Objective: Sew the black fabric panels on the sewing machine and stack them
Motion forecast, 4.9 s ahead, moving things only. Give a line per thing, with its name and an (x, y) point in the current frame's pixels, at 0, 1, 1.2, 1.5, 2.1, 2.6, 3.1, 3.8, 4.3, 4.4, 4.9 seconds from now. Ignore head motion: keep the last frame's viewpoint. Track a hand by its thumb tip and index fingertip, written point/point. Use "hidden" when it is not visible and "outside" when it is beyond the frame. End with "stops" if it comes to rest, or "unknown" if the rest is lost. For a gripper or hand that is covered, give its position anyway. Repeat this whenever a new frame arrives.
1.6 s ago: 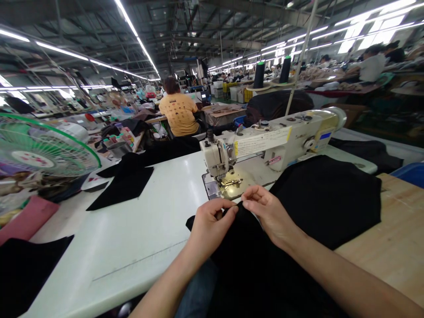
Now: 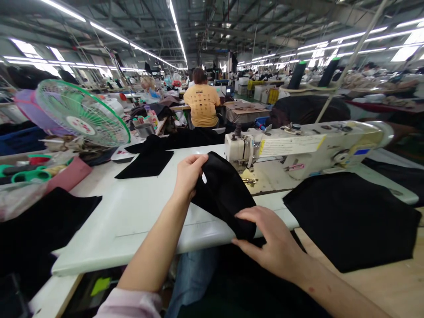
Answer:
black fabric panel: (224, 194) (244, 192) (239, 200) (239, 204) (239, 205) (238, 205) (239, 206) (192, 229) (214, 224) (215, 223) (217, 217)
left hand: (209, 156)/(208, 162) (210, 178)/(209, 171) (210, 183)/(204, 178) (210, 188)/(202, 183) (210, 191)/(201, 188) (209, 193)/(200, 189) (203, 193)/(198, 193) (199, 166)/(198, 166) (226, 183)/(228, 185) (226, 182)/(229, 183) (231, 177)/(230, 175)
right hand: (239, 235)/(239, 219) (280, 180)/(277, 179) (281, 179)/(274, 178) (283, 181)/(280, 181) (284, 178)/(283, 177) (285, 179)/(288, 177) (275, 187)/(275, 185) (242, 242)/(249, 243) (256, 233)/(247, 235) (255, 232)/(248, 235) (253, 227)/(246, 228)

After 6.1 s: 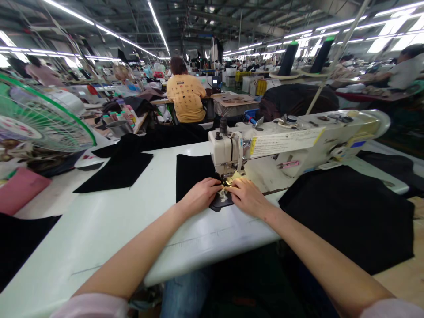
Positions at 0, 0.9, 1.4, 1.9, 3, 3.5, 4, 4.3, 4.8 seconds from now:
black fabric panel: (195, 174) (171, 159) stops
black fabric panel: (350, 216) (350, 216) (345, 214) outside hidden hidden outside (242, 242) (131, 89)
black fabric panel: hidden hidden hidden (342, 233) (344, 231) (352, 228) (333, 221) (320, 215) (320, 215)
left hand: (218, 192)/(226, 190) (216, 193)/(209, 197) (307, 245)/(310, 218) (314, 238)/(311, 208) (284, 218)/(286, 204) (288, 216)/(285, 197) (354, 225)/(316, 201) (200, 194)/(193, 180) unknown
right hand: (232, 194)/(225, 192) (307, 220)/(308, 226) (330, 214)/(327, 217) outside/(423, 194) unknown

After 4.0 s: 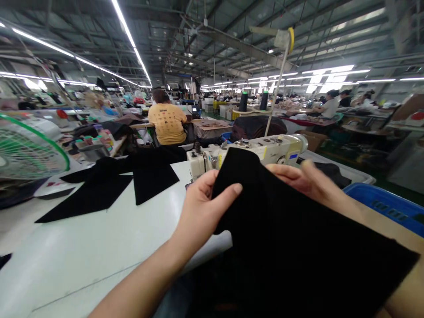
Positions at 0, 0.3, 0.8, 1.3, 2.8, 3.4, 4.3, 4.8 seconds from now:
black fabric panel: (298, 238) (195, 224) (118, 138) (168, 265) (181, 232) (179, 231) (192, 218) (173, 224)
left hand: (245, 188)/(238, 184) (179, 184)/(175, 181) unknown
right hand: (306, 166)/(263, 176) (240, 225)/(231, 209) (221, 161)/(219, 166) (234, 279)/(222, 279) (224, 203)/(226, 199) (227, 200)/(229, 197) (224, 195)/(226, 197) (216, 203)/(217, 201)

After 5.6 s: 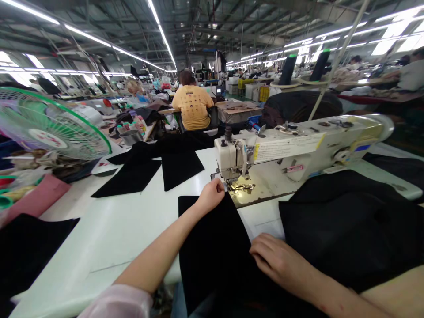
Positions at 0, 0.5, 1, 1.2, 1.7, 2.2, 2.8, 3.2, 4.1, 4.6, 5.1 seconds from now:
black fabric panel: (212, 247) (211, 232) (208, 210) (206, 196) (200, 178) (194, 175) stops
black fabric panel: (354, 225) (354, 225) (354, 225) (354, 225) (354, 225) (354, 224) (301, 278) (259, 234) (227, 262) (226, 224) (231, 233)
left hand: (221, 191)/(222, 190) (223, 185)/(223, 182) (238, 246)/(248, 244) (233, 224)/(241, 223) (224, 193)/(231, 194) (217, 188)/(214, 176) (277, 268)/(269, 258) (226, 220)/(220, 218) unknown
right hand: (256, 253)/(251, 259) (255, 247)/(247, 252) (256, 241)/(239, 235) (246, 222)/(234, 220) (237, 196)/(230, 195) (276, 226)/(282, 227) (283, 256)/(278, 255) (293, 225)/(292, 221) (308, 304)/(302, 309) (245, 202)/(250, 204) (251, 205)/(256, 207)

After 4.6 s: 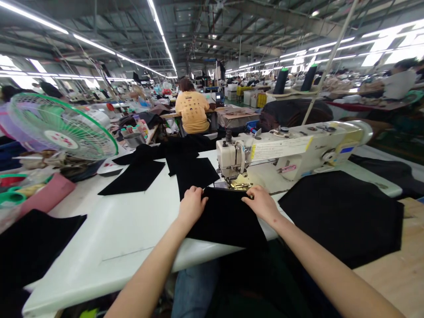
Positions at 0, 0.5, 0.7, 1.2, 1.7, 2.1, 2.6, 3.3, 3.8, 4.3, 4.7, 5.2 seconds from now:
black fabric panel: (227, 218) (228, 225) (228, 228) (232, 223) (231, 223) (231, 224) (239, 219) (208, 231) (216, 225) (217, 222) (212, 195) (206, 180)
left hand: (204, 198)/(203, 198) (205, 205)/(205, 201) (206, 212)/(206, 206) (200, 202)/(199, 199) (199, 199)/(197, 198) (199, 198)/(197, 199) (197, 200)/(185, 198) (217, 183)/(215, 182) (225, 188)/(223, 186) (227, 191)/(227, 187) (235, 226)/(244, 222) (227, 194)/(232, 194)
right hand: (244, 198)/(248, 200) (249, 199)/(254, 202) (261, 204)/(263, 201) (270, 200)/(268, 198) (271, 199)/(272, 195) (271, 199)/(273, 195) (268, 196)/(269, 196) (245, 248)/(243, 252) (254, 237)/(252, 243) (255, 241)/(246, 241) (247, 227)/(238, 224) (236, 197)/(233, 196)

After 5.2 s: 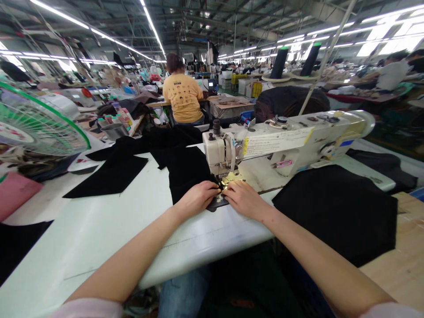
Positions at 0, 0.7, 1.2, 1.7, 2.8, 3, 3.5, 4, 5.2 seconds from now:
black fabric panel: (185, 158) (185, 158) (185, 158) (165, 151) (185, 177) stops
black fabric panel: (190, 181) (184, 180) (176, 174) (161, 166) (209, 233) (209, 238) (210, 237) (211, 237) (211, 234)
left hand: (216, 195)/(222, 194) (208, 197)/(212, 191) (196, 183)/(205, 177) (185, 169)/(191, 166) (236, 204)/(237, 206) stops
right hand: (226, 197)/(223, 196) (278, 206)/(278, 199) (284, 205)/(284, 211) (288, 207)/(287, 213) (236, 212)/(240, 208) (239, 210)/(242, 206) (238, 209)/(241, 207) (239, 210)/(241, 209) (238, 209)/(241, 211)

